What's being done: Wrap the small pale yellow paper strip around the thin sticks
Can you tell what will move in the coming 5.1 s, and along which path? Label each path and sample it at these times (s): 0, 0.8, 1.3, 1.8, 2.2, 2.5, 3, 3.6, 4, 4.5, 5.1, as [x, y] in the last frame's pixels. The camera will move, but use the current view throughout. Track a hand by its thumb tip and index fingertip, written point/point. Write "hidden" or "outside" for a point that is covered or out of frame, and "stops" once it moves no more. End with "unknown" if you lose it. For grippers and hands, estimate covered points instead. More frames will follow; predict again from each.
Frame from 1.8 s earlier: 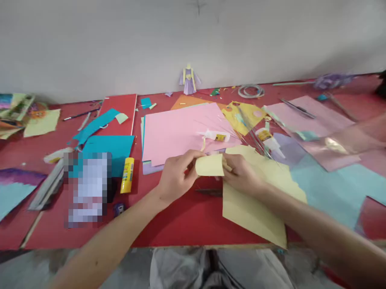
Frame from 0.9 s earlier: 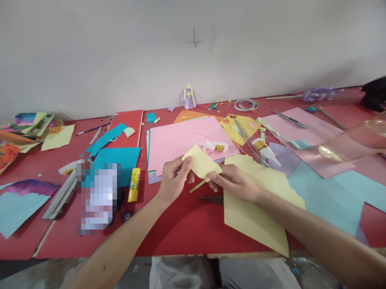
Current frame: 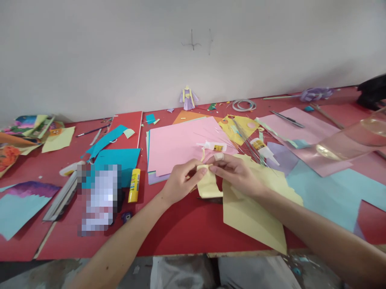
left hand: [206, 170]/[205, 175] [205, 170]/[206, 170] [204, 166]/[207, 168] [203, 168]/[205, 170] [202, 162]/[201, 167] [205, 166]/[205, 172] [202, 167]/[205, 167] [203, 168]/[206, 167] [203, 171]/[208, 169] [206, 176]/[209, 176] [205, 175]/[212, 171]
right hand: [210, 167]/[206, 165] [210, 166]/[210, 169] [211, 168]/[210, 168] [209, 171]/[209, 171] [210, 171]/[211, 173] [210, 170]/[212, 172] [211, 168]/[209, 168] [209, 166]/[208, 169] [210, 166]/[207, 171] [210, 169]/[207, 172] [211, 165]/[219, 176]

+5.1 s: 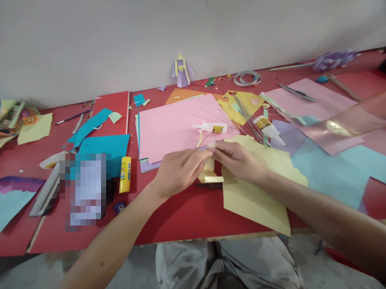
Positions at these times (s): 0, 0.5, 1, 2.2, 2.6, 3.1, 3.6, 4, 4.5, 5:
left hand: [202, 160]/[211, 155] [201, 159]/[209, 156] [203, 158]/[206, 155] [204, 159]/[202, 157] [205, 160]/[201, 159] [205, 160]/[199, 161] stops
right hand: [209, 148]/[218, 161] [208, 150]/[213, 160] [208, 150]/[213, 160] [208, 154]/[222, 161] [207, 155]/[220, 161] [207, 157]/[215, 161] [208, 159]/[214, 162] stops

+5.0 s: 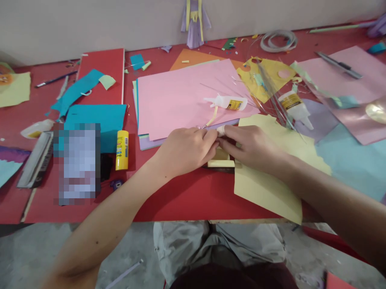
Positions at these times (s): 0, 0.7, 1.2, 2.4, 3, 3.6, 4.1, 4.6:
small pale yellow paper strip: [221, 158] [242, 160] [240, 170] [240, 152] [228, 151] [220, 137] [223, 138] [224, 140]
left hand: [215, 143]/[207, 142] [222, 155]/[211, 164] [226, 153]/[209, 157] [205, 127]/[204, 130] [202, 124]/[203, 125] [209, 128]/[202, 137] [207, 134]/[204, 139] [217, 147]/[202, 152]
right hand: [219, 141]/[228, 148] [224, 158]/[223, 160] [221, 147]/[220, 152] [229, 143]/[211, 136] [219, 143]/[211, 138] [215, 144]/[215, 139] [222, 131]/[233, 141] [229, 128]/[222, 133]

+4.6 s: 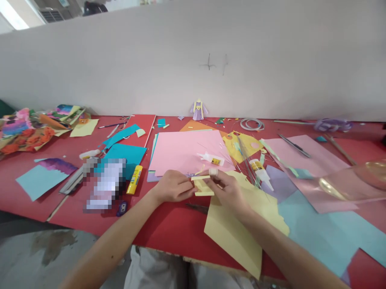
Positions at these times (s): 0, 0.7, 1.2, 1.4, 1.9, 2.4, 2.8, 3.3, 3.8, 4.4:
small pale yellow paper strip: [203, 185] [213, 176] [211, 176] [213, 178] [213, 178] [211, 183] [204, 185] [205, 185] [207, 186] [207, 186]
left hand: [197, 189]/[188, 191] [213, 188]/[212, 166] [209, 186]/[215, 164] [210, 190]/[218, 165] [209, 188]/[217, 162] [205, 179]/[206, 157] [198, 172]/[200, 172] stops
right hand: [206, 178]/[203, 180] [214, 167]/[213, 172] [217, 164]/[215, 169] [219, 164]/[216, 169] [220, 163]/[215, 170] [212, 170]/[205, 166] [210, 171]/[201, 171] stops

